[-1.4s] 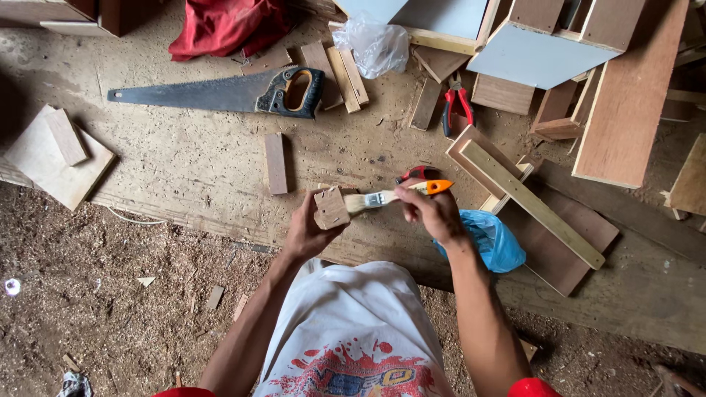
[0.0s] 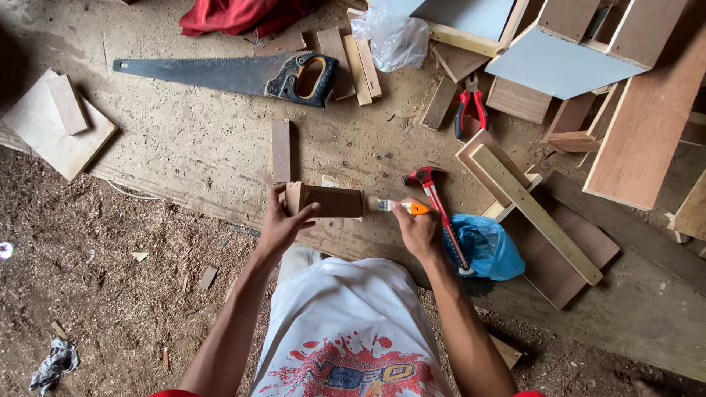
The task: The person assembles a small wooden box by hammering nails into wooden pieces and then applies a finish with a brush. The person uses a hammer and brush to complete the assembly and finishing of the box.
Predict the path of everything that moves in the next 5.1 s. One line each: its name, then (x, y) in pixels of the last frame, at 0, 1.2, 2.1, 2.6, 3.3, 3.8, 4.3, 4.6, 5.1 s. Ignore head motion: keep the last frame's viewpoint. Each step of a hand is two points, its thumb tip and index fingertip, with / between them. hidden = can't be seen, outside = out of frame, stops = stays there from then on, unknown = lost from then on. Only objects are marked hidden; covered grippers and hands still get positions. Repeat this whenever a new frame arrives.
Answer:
small wooden box: (325, 201) (331, 209) (349, 193) (329, 200) (326, 195) (329, 220) (327, 212) (321, 221) (335, 230)
paintbrush with orange-tipped handle: (395, 206) (406, 199) (396, 184) (384, 193) (367, 198) (379, 206) (368, 210) (363, 214) (365, 220)
left hand: (313, 206)/(290, 188) (324, 243)/(319, 204) (349, 211)/(347, 171) (320, 219)/(309, 174) (324, 217)/(301, 185) (322, 243)/(322, 198) (324, 229)/(302, 191) (318, 244)/(306, 201) (313, 259)/(317, 219)
right hand: (393, 202)/(398, 213) (408, 196)/(399, 203) (403, 183)/(391, 192) (378, 184)/(379, 194) (367, 197)/(363, 202) (379, 203)/(377, 212) (365, 207)/(372, 216) (362, 211)/(358, 223) (356, 221)/(366, 231)

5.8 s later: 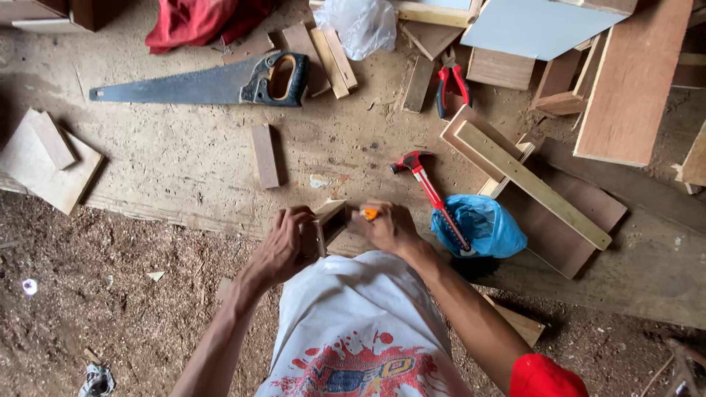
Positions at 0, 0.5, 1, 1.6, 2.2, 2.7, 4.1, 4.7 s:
small wooden box: (328, 224) (324, 220) (324, 222) (324, 223) (323, 225) (337, 210) (395, 199) (323, 194)
paintbrush with orange-tipped handle: (360, 216) (361, 212) (367, 210) (362, 213) (360, 216) (376, 216) hidden (363, 199)
left hand: (314, 254)/(307, 212) (316, 252)/(304, 210) (316, 256)/(303, 210) (314, 254)/(303, 212) (315, 257)/(304, 213) (355, 257)/(356, 220) (406, 258)/(427, 268) (338, 214)/(315, 174)
right hand: (355, 213)/(367, 217) (353, 213)/(355, 215) (361, 212)/(363, 224) (357, 210)/(361, 217) (352, 222)/(351, 216) (373, 215)/(366, 223) (418, 210)/(412, 197) (396, 199)/(384, 190)

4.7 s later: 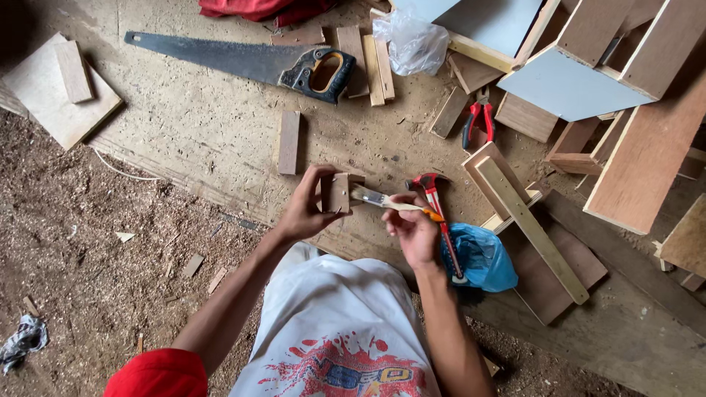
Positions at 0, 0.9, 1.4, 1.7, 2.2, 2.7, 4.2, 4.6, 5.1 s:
small wooden box: (341, 192) (331, 191) (342, 185) (343, 191) (354, 203) (353, 167) (362, 172) (366, 169) (364, 165)
paintbrush with orange-tipped handle: (395, 204) (349, 200) (390, 199) (393, 211) stops
red claw hammer: (442, 225) (442, 225) (442, 225) (440, 224) (448, 214) (383, 191) (383, 203) (369, 201) (361, 205)
left hand: (350, 214)/(339, 171) (288, 181)/(298, 182) (332, 209)/(324, 186) (365, 216)/(364, 189) (373, 229)/(364, 185) (376, 186)/(346, 144) (370, 185)/(367, 153) (354, 181)/(365, 148) (364, 178)/(365, 144)
right hand: (406, 214)/(395, 203) (345, 200)/(339, 199) (400, 209)/(397, 210) (433, 223)/(449, 214) (436, 201)/(439, 202) (390, 192)/(401, 185) (396, 196)/(407, 191) (381, 195)/(395, 190) (383, 206)/(395, 198)

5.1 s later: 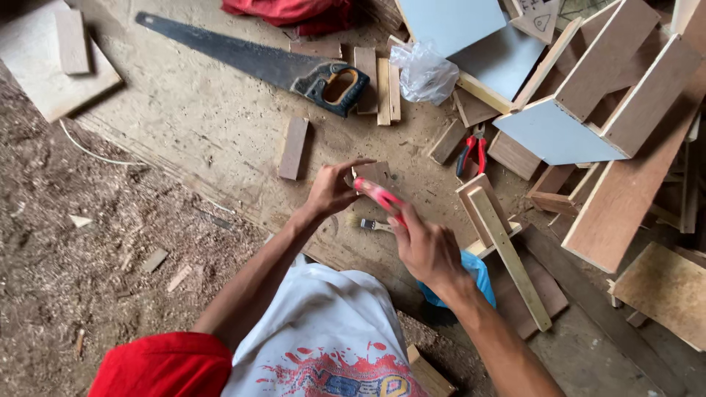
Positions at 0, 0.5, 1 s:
red claw hammer: (395, 212) (427, 216) (415, 215)
left hand: (367, 190)/(375, 159) (371, 176)/(356, 142) (382, 196)/(369, 157)
right hand: (393, 218)/(402, 213) (414, 206)/(419, 212) (403, 211)/(410, 210)

